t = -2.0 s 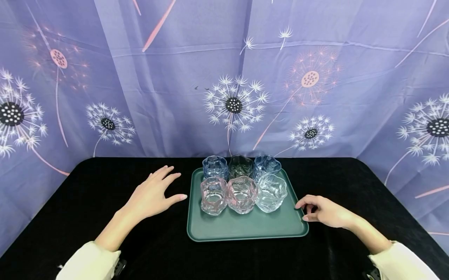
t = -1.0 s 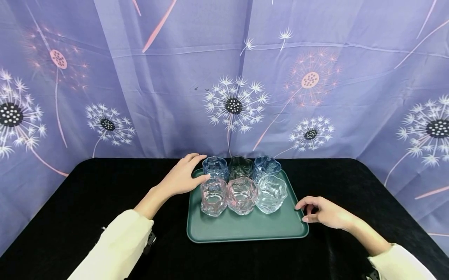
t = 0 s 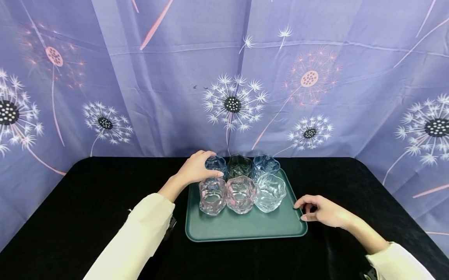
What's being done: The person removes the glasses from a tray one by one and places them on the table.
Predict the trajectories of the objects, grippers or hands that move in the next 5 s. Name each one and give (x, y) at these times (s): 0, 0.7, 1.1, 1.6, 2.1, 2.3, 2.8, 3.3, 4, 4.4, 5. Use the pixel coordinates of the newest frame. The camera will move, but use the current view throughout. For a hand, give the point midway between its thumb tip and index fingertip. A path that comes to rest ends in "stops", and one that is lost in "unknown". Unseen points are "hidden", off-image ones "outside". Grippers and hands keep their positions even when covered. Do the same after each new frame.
blue glass tumbler: (215, 167) (216, 167) (216, 166) (203, 164) (178, 161) (167, 161) (142, 165) (129, 169) stops
left hand: (222, 164) (222, 163) (221, 161) (210, 156) (183, 151) (172, 151) (146, 155) (132, 159) (131, 157) (130, 155) (147, 158)

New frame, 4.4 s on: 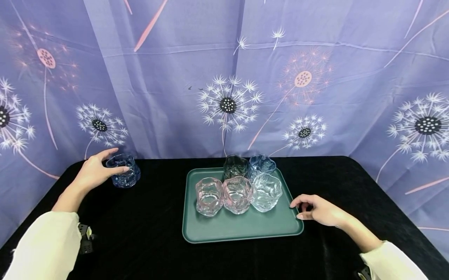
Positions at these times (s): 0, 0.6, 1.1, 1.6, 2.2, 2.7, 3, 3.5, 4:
left hand: (126, 157) (142, 160) (170, 171) (197, 186) (214, 195) (218, 193) stops

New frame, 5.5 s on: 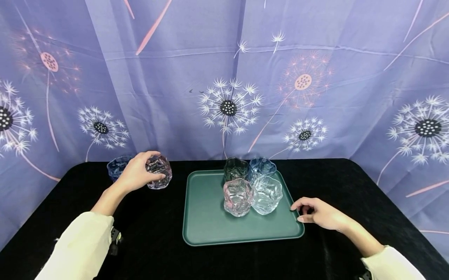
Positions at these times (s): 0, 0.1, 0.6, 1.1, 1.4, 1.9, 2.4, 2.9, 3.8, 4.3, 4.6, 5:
left hand: (164, 164) (162, 164) (161, 162) (159, 161) (160, 162) (159, 165) (163, 163) (181, 163) (220, 166) (235, 165) (241, 165) (244, 163)

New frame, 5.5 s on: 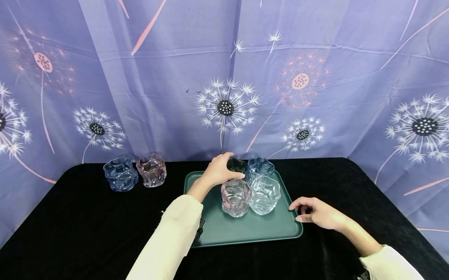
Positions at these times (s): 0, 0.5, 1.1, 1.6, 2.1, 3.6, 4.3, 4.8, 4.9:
dark smoky glass tumbler: (236, 168) (236, 168) (232, 170) (222, 175) (210, 181) (123, 198) (108, 198) stops
left hand: (241, 163) (241, 165) (236, 165) (226, 168) (215, 171) (127, 187) (110, 189) stops

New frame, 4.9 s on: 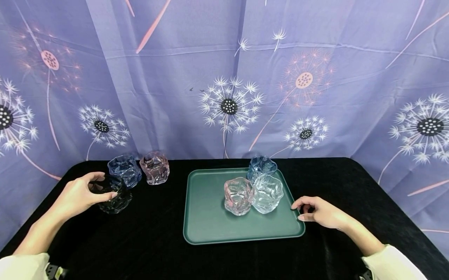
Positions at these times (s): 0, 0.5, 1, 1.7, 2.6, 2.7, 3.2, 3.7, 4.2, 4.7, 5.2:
left hand: (112, 184) (113, 183) (109, 177) (132, 173) (187, 177) (193, 178) (224, 183) (244, 191) (248, 190) stops

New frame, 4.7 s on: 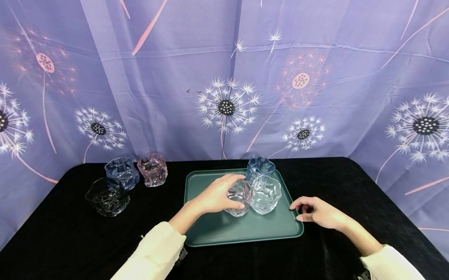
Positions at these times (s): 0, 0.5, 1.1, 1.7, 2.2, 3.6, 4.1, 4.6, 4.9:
pink glass tumbler: (239, 198) (238, 198) (230, 194) (207, 189) (184, 190) (148, 191) stops
left hand: (247, 191) (247, 191) (238, 186) (215, 181) (192, 182) (154, 183) stops

